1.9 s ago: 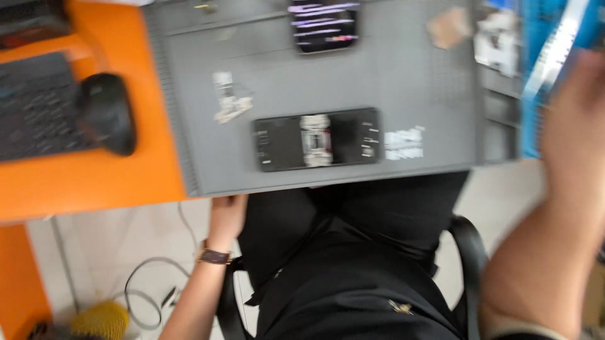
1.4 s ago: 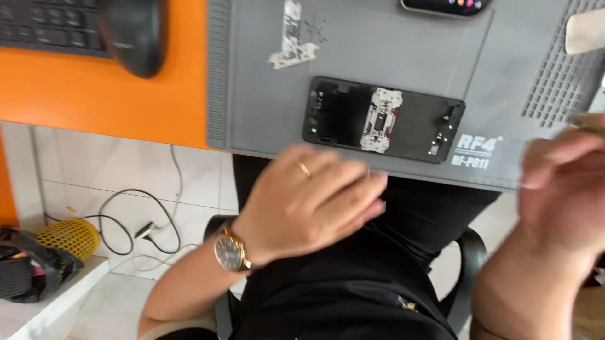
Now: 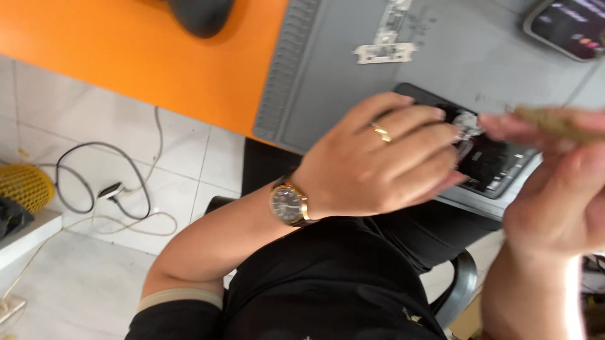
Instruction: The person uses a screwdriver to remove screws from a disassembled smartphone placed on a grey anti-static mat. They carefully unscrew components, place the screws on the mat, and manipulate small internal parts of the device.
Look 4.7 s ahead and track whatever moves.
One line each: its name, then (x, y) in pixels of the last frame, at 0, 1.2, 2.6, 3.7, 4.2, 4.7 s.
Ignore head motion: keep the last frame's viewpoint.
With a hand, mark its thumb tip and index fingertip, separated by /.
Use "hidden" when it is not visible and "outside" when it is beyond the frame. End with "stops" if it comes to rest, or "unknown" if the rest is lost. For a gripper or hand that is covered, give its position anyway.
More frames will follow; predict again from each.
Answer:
yellow and brass precision screwdriver: (562, 124) (569, 190) (566, 241) (533, 212) (514, 220) (489, 195)
left hand: (468, 173)/(453, 153) (478, 164)/(468, 139) (467, 175)/(463, 177) (442, 152)/(433, 124) (434, 155)/(426, 130) (430, 152)/(425, 130)
right hand: (598, 153)/(568, 111) (541, 182)/(550, 171) (577, 272)/(547, 238) (516, 222)/(526, 206) (486, 215)/(495, 189) (477, 221)/(562, 255)

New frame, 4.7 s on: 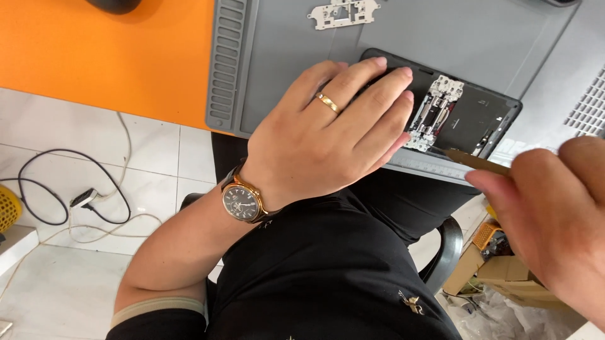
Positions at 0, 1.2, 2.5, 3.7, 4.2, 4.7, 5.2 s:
yellow and brass precision screwdriver: (477, 163) hidden (556, 111) (508, 121) (484, 118) (571, 119) (487, 112)
silver tweezers: hidden hidden (486, 110) (449, 119) (444, 111) (500, 117) (475, 116)
left hand: (410, 123)/(403, 99) (357, 47)/(364, 17) (461, 115)/(474, 73) (421, 75)/(433, 72) (418, 75)/(435, 81) (424, 90)/(425, 98) (421, 92)/(426, 91)
right hand: (466, 192)/(554, 218) (527, 203)/(525, 183) (505, 100)/(495, 102) (461, 110)/(469, 101) (455, 104)/(449, 95) (526, 104)/(526, 100) (448, 95)/(451, 86)

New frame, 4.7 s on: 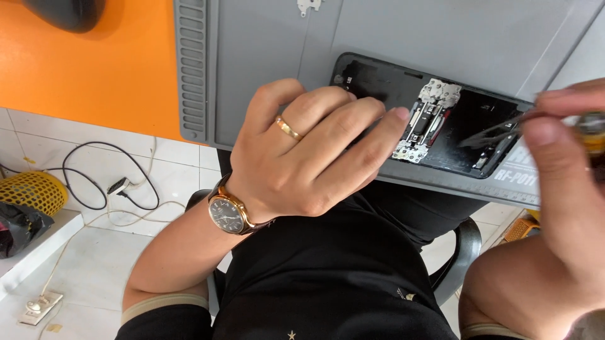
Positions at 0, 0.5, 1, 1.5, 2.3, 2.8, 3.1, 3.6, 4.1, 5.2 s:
yellow and brass precision screwdriver: (592, 132) (483, 125) (505, 143) (603, 53) (432, 3) (546, 138) outside (572, 299) (539, 274) (537, 171)
flat metal bracket plate: (309, 8) (309, 8) (309, 8) (309, 8) outside outside stops
silver tweezers: (506, 127) (469, 127) (431, 128) hidden hidden hidden hidden hidden hidden hidden
left hand: (392, 109)/(395, 117) (386, 114)/(398, 109) (414, 139)/(398, 114) (235, 46)/(217, 85) (323, 76)/(282, 29) (279, 76)/(277, 24) (427, 198)/(426, 163) (408, 219)/(423, 202) (404, 206)/(419, 207) (413, 166)/(394, 137)
right hand: (535, 113)/(538, 107) (439, 104)/(441, 95) (446, 120)/(458, 111) outside outside (603, 171)/(556, 119) outside (559, 312)/(520, 256) (577, 317)/(527, 242) (511, 166)/(519, 129)

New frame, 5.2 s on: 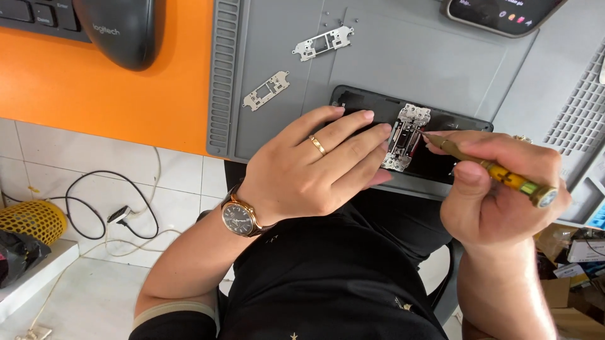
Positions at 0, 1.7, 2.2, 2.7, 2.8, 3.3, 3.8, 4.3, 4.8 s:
yellow and brass precision screwdriver: (490, 169) hidden hidden hidden hidden (490, 128) (467, 23) (487, 38) (500, 45)
flat metal bracket plate: (322, 43) (322, 43) (322, 43) (322, 43) (322, 43) (322, 43) (322, 43) (337, 37) (340, 29)
left hand: (396, 170)/(380, 148) (398, 172)/(390, 160) unknown
right hand: (469, 165)/(475, 140) (452, 163)/(447, 181) (425, 122)/(420, 144) (425, 146)/(425, 166) (422, 152)/(409, 159) (449, 131)/(478, 115) (479, 13)/(476, 14) (469, 30)/(483, 24) (457, 30)/(470, 25)

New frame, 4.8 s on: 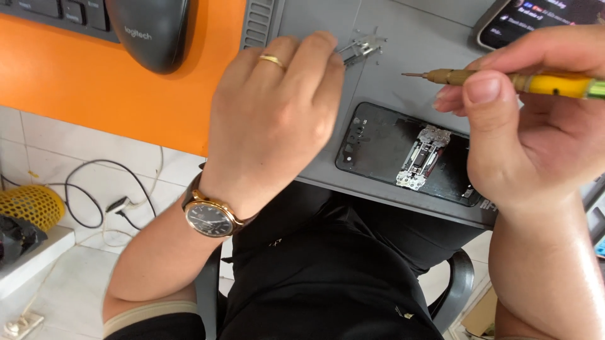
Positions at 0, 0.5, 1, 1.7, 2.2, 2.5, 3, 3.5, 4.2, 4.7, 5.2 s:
yellow and brass precision screwdriver: (520, 83) (489, 76) (519, 67) (477, 89) (474, 89) (472, 88) (470, 88) (438, 96) (430, 99) (458, 93) (479, 90)
flat metal bracket plate: (359, 50) (324, 44) (313, 63) stops
left hand: (315, 59)/(323, 72) (296, 54)/(285, 61) (370, 88)/(360, 96) (298, 290)/(331, 246) (302, 222)/(302, 178) (326, 205)/(308, 155) (362, 131)/(325, 62) (335, 107)/(355, 46) (312, 110)/(333, 81) (313, 109)/(338, 68) (313, 111)/(343, 72)
right hand: (479, 65)/(491, 60) (449, 56)/(469, 60) (488, 53)/(498, 42) (477, 88)/(475, 73) unknown

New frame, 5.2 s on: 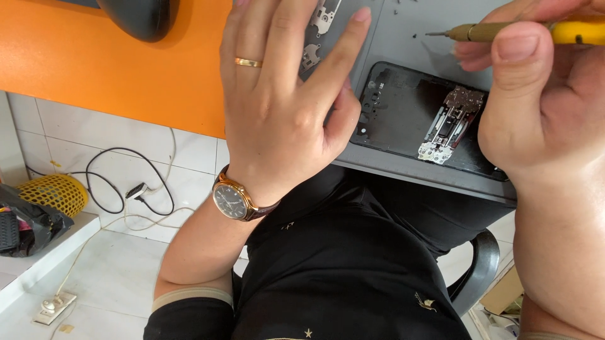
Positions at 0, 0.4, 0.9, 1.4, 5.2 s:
yellow and brass precision screwdriver: (534, 33) (522, 33) (503, 63) (490, 70) hidden
tiny dark screw: (414, 36) (414, 36) (388, 80) (380, 86) hidden
left hand: (327, 75)/(362, 22) (327, 75)/(362, 34) (385, 66)/(376, 70) (380, 67)/(361, 87) (259, 60)/(264, 20)
right hand: (515, 25)/(512, 11) (499, 25)/(508, 13) (489, 63)/(487, 46) (476, 70)/(478, 48) unknown

